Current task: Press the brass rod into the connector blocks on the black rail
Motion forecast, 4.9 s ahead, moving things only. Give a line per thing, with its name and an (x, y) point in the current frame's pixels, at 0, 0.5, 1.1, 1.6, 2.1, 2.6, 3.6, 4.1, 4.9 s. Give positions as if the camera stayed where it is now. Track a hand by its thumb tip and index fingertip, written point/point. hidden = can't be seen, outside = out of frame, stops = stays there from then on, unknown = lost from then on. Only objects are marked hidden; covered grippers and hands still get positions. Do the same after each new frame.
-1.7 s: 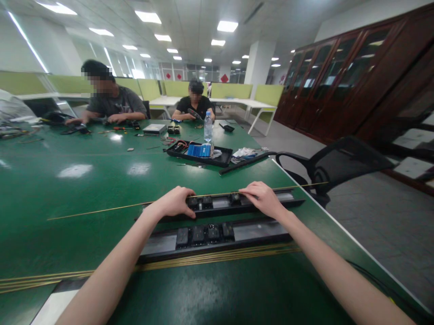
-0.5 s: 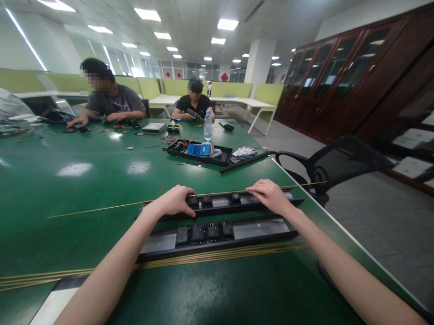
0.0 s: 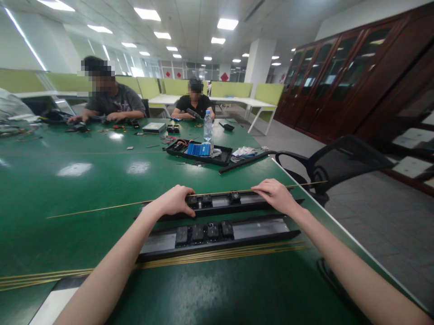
right hand: (257, 191)/(251, 190) (263, 190)/(258, 190) (269, 190)/(263, 189) (273, 189)/(267, 189) (279, 189)/(273, 188) (285, 188)/(279, 187) (301, 180)/(299, 181) (264, 186)/(255, 171) (242, 193)/(234, 192)

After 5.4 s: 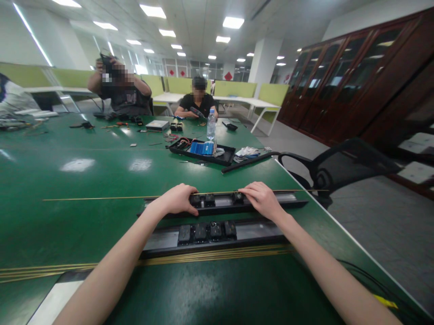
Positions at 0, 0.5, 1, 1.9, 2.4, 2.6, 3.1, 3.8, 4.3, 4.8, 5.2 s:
long thin brass rod: (201, 194) (207, 193) (204, 193) (204, 193) (207, 193) (209, 194) stops
right hand: (246, 194)/(238, 192) (246, 193)/(238, 192) (247, 193)/(241, 192) (255, 192)/(249, 191) (258, 193)/(251, 190) (259, 193)/(250, 191) (262, 193)/(254, 190) (265, 192)/(259, 190) (268, 192)/(262, 189) (271, 191)/(266, 189) (272, 191)/(267, 189)

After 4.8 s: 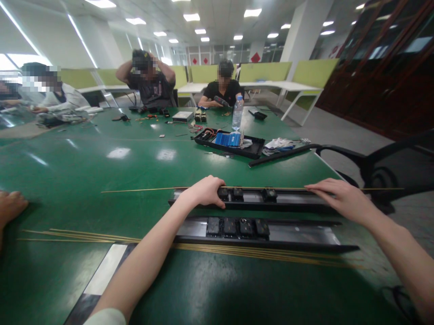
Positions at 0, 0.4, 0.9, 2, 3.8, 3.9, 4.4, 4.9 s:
right hand: (314, 191)/(305, 188) (315, 191)/(307, 188) (318, 191)/(310, 189) (330, 192)/(322, 190) (347, 181)/(339, 174) (336, 181)/(328, 174) (286, 194)/(275, 183) (283, 191)/(272, 186)

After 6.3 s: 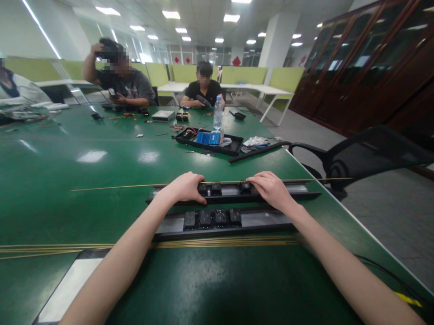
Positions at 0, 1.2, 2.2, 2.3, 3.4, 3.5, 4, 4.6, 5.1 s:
right hand: (253, 183)/(246, 181) (261, 183)/(254, 180) (270, 182)/(262, 179) (270, 182)/(263, 179) (279, 181)/(273, 179) (280, 181)/(274, 179) (283, 181)/(276, 179) (288, 181)/(282, 178) (291, 180)/(285, 179)

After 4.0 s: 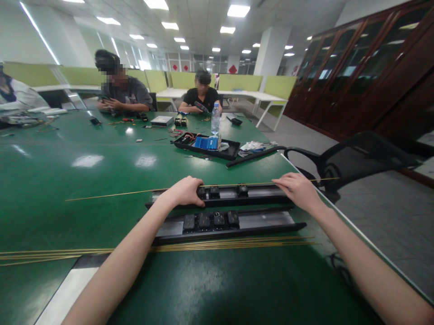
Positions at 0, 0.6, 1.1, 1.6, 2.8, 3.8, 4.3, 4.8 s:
right hand: (278, 184)/(272, 182) (283, 184)/(277, 182) (286, 183)/(281, 182) (289, 183)/(284, 181) (298, 183)/(294, 181) (255, 188)/(244, 184) stops

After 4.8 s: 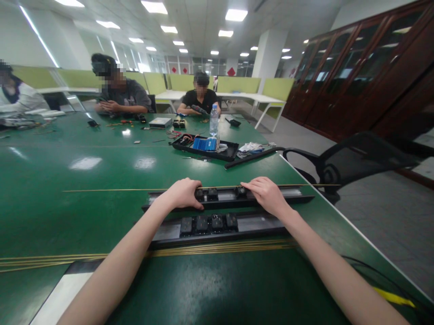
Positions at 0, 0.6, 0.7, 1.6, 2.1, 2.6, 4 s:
right hand: (251, 189)/(240, 184) (250, 188)/(241, 185) (251, 188)/(241, 185) (257, 186)/(249, 185) (258, 186)/(251, 185) (262, 185)/(255, 184) (267, 184)/(262, 185)

